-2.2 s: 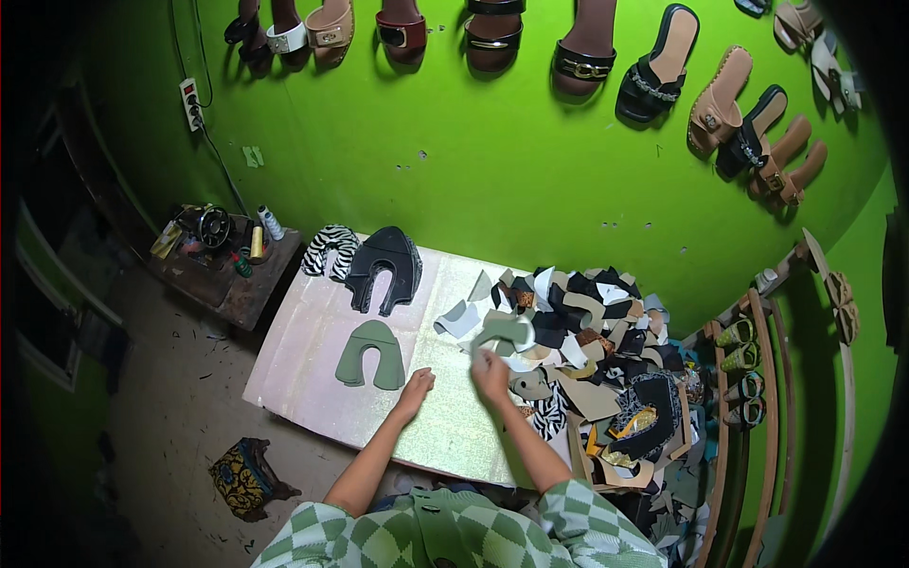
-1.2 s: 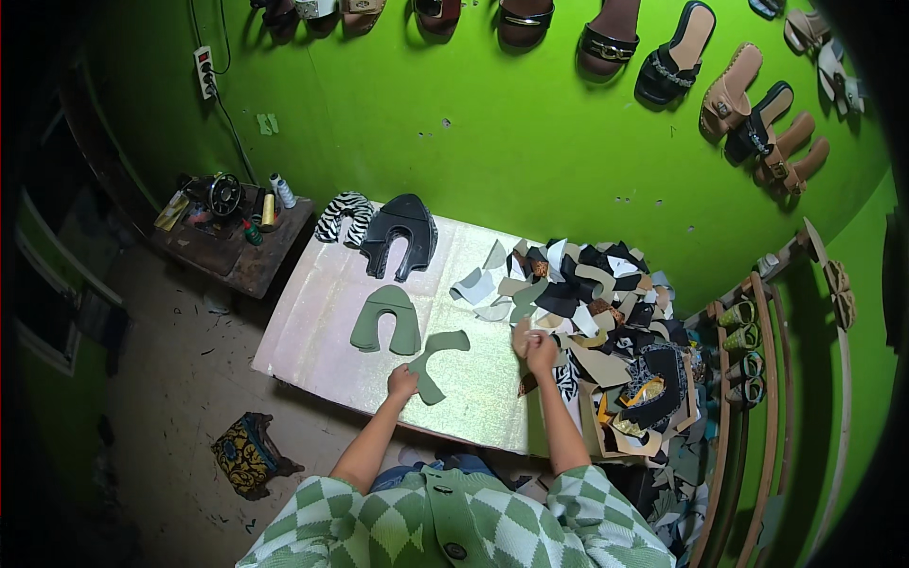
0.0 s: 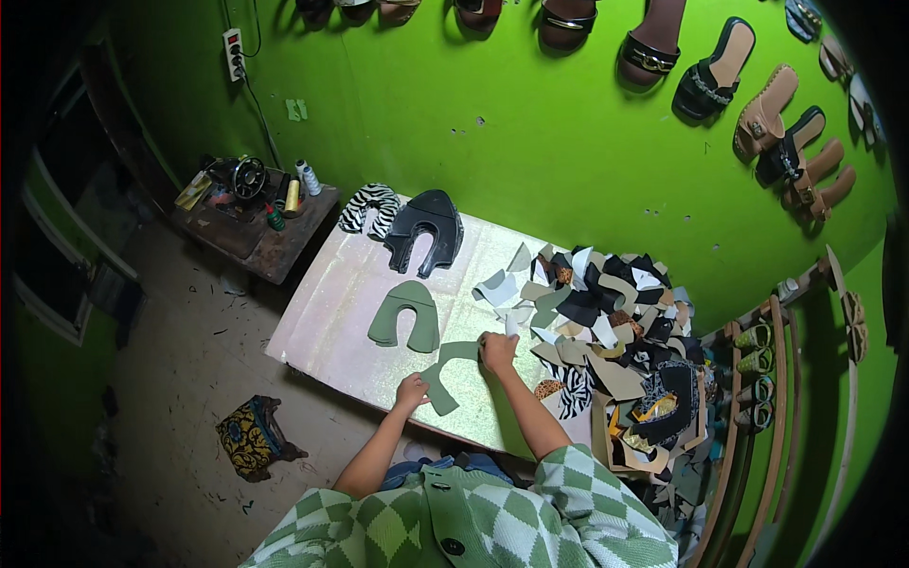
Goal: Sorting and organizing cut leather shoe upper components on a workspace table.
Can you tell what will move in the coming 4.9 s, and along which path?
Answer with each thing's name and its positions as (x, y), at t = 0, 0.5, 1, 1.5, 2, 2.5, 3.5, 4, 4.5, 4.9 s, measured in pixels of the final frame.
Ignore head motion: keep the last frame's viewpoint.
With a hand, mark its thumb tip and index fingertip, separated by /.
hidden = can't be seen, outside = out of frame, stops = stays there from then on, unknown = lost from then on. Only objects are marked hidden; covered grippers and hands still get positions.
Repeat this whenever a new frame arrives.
green U-shaped leather piece: (443, 361) (466, 365) (477, 359) stops
green leather toe cap: (544, 318) (544, 318) (544, 318) (540, 321) (495, 329) (473, 341) stops
tan leather half-moon piece: hidden hidden hidden hidden hidden (491, 342) (535, 296) stops
left hand: (429, 386)/(429, 380) (448, 371)/(442, 366) (458, 357)/(456, 351) (455, 354)/(456, 343) (483, 337)/(481, 329) (460, 348)/(460, 347) (460, 350)/(456, 345) (456, 349)/(451, 345) (458, 352)/(455, 347) (457, 366)/(463, 352)
right hand: (481, 348)/(481, 343) (488, 379)/(493, 364) (501, 357)/(500, 355) (542, 326)/(551, 311) (496, 333)/(498, 329) (505, 348)/(511, 343) (493, 354)/(497, 355) (490, 355)/(497, 357) (491, 356)/(497, 353) (488, 370)/(476, 352)

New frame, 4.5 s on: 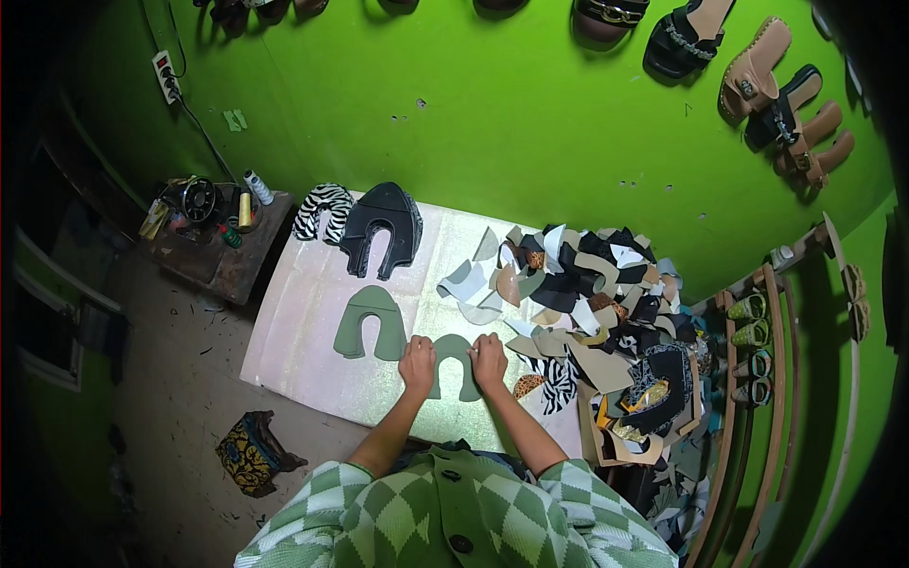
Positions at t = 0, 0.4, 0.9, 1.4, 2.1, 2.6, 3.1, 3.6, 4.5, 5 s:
green U-shaped leather piece: (452, 355) (450, 356) (452, 355) (450, 359) (408, 340) (379, 315) stops
green leather toe cap: (452, 344) (451, 344) (452, 343) (450, 347) (408, 327) (379, 299) stops
green U-shaped leather piece: (530, 284) (530, 284) (530, 284) (530, 284) (530, 284) (530, 284) (530, 284) (530, 284) (530, 284) (539, 268)
left hand: (434, 351)/(430, 346) (434, 367)/(438, 351) (434, 368)/(438, 350) (437, 359)/(428, 348) (390, 337)/(391, 334) (366, 309)/(363, 308) (363, 310)/(357, 305) (372, 333)/(371, 305) (424, 318)/(429, 301) unknown
right hand: (469, 352)/(475, 348) (467, 367)/(452, 350) (488, 368)/(474, 354) (470, 358)/(478, 356) (434, 339)/(436, 335) (405, 312)/(410, 311) (404, 315)/(407, 309) (382, 335)/(388, 309) (530, 300)/(538, 296) (518, 277)/(522, 279)

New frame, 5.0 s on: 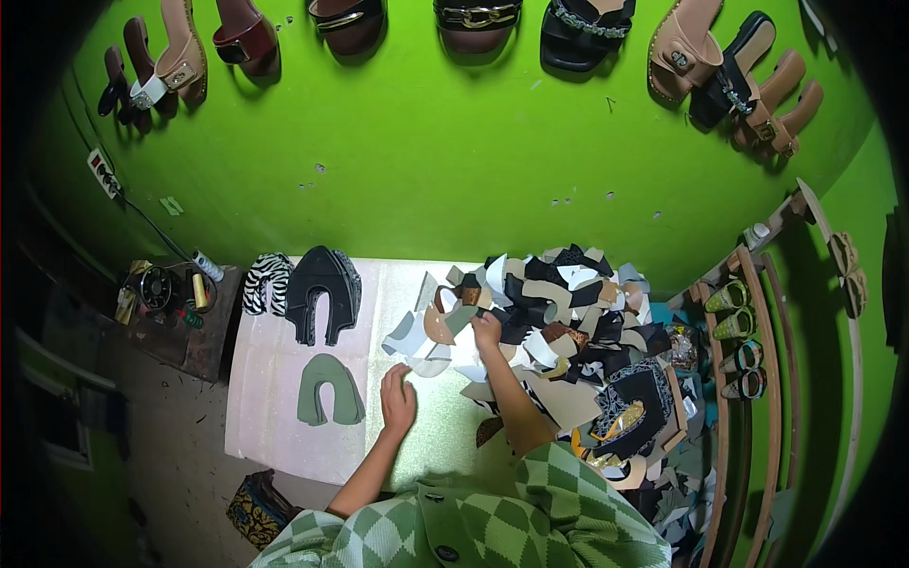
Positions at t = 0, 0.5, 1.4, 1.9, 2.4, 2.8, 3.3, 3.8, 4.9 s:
green U-shaped leather piece: (483, 302) (468, 308) (442, 415) (447, 430) (437, 437) stops
right hand: (465, 315)/(470, 315) (459, 310)/(497, 310) (453, 421)/(448, 418) (457, 423)/(453, 424) (456, 437)/(454, 431) (454, 452)/(453, 430) (487, 415)/(497, 386) (512, 306)/(507, 294) (453, 400)/(454, 386)

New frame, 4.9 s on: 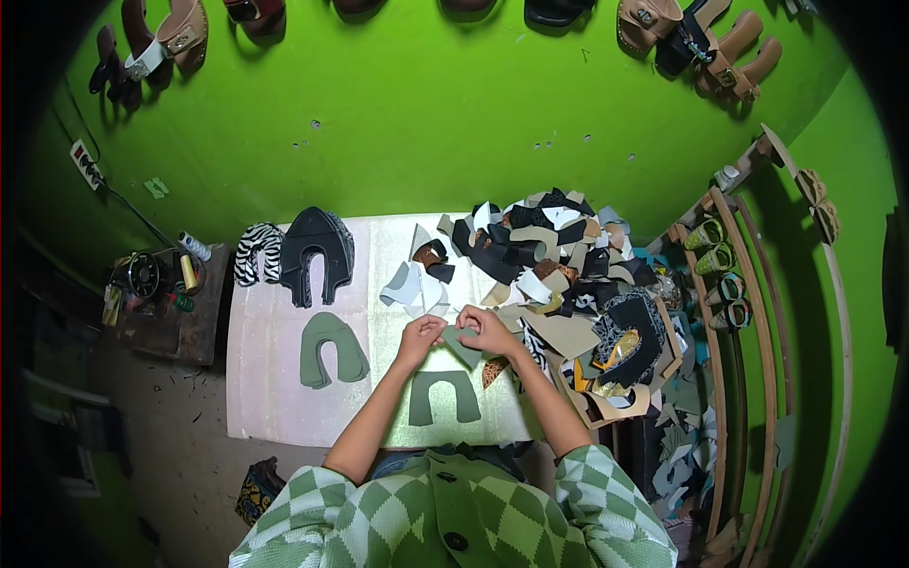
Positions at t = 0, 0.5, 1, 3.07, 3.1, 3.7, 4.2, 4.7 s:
green U-shaped leather piece: (442, 376) (442, 376) (442, 376) (438, 377) (439, 376) (444, 374) (362, 363) (332, 340)
green leather toe cap: (462, 344) (442, 367) (439, 366) (435, 365) (436, 364) (444, 361) (358, 349) (327, 325)
left hand: (441, 325)/(443, 321) (422, 369)/(422, 364) (421, 371)/(417, 367) (435, 382)/(435, 370) (434, 378)/(434, 368) (429, 373)/(420, 371) (346, 366)/(346, 361) (318, 340)/(318, 337)
right hand: (458, 342)/(458, 328) (459, 366)/(456, 358) (454, 370)/(461, 363) (458, 383)/(454, 368) (458, 377)/(456, 364) (461, 371)/(471, 367) (387, 350)/(388, 350) (358, 332)/(360, 332)

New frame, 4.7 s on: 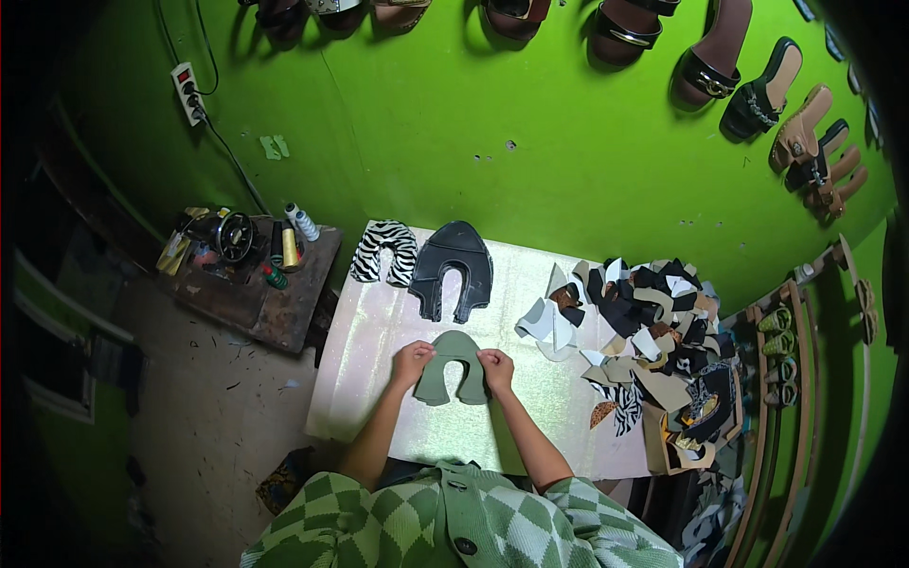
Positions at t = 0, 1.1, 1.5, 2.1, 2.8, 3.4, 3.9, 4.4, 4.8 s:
green U-shaped leather piece: hidden hidden hidden hidden (608, 374) (611, 386) (582, 399) (581, 415) (562, 407)
left hand: (434, 352)/(432, 348) (452, 382)/(448, 354) (454, 389)/(449, 359) (449, 371)/(446, 351) (576, 371)/(582, 357) (583, 386)/(583, 375) (535, 418)/(543, 418) (555, 412)/(554, 405) (537, 408)/(539, 389)
right hand: (478, 353)/(479, 353) (464, 376)/(468, 352) (460, 383)/(466, 356) (487, 370)/(481, 349) (605, 379)/(617, 361) (602, 390)/(591, 397) (598, 402)/(587, 406) (583, 414)/(572, 413) (575, 420)/(575, 406)

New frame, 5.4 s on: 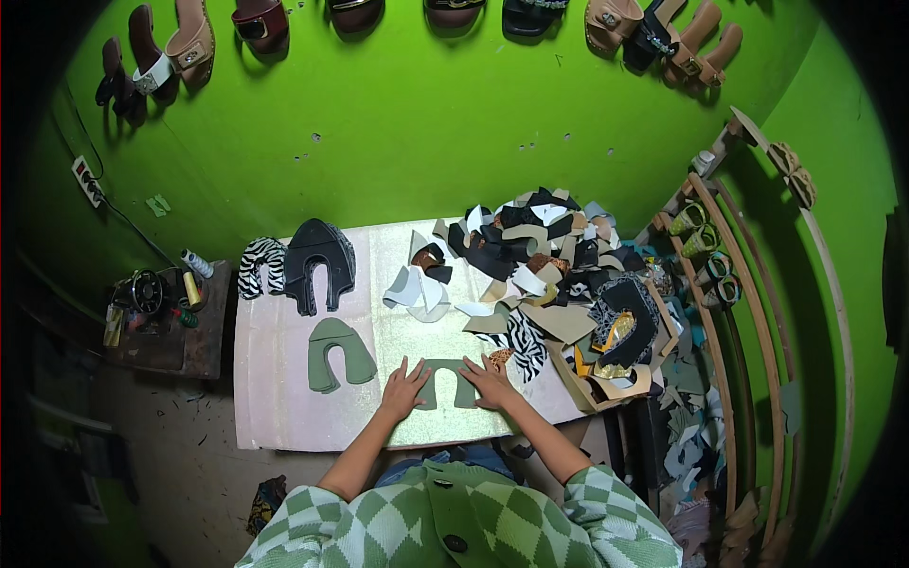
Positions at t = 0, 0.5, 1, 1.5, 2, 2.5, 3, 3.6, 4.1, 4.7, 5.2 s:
green leather toe cap: hidden hidden hidden hidden hidden hidden (522, 272) (493, 297) (452, 315) (448, 346) (446, 356)
yellow curved leather strip: hidden hidden hidden (468, 354) (472, 358) (465, 318) (456, 324) hidden hidden (452, 314) (452, 314)
left hand: (425, 404)/(431, 369) (435, 361)/(430, 343) (446, 344)/(443, 330) (447, 332)/(443, 316) (460, 359)/(464, 345) (461, 301)/(459, 297) (460, 306)/(458, 299) (473, 310)/(468, 297) (449, 318)/(451, 313) (439, 351)/(442, 341) (432, 361)/(428, 348)
right hand: (478, 402)/(462, 369) (534, 282)/(533, 266) (506, 316)/(505, 308) (528, 240)/(528, 206) (542, 265)/(543, 263) (532, 219)/(534, 210) (536, 284)/(533, 274) (511, 282)/(512, 295) (522, 305)/(546, 279) (459, 348)/(460, 342) (464, 355)/(462, 354)

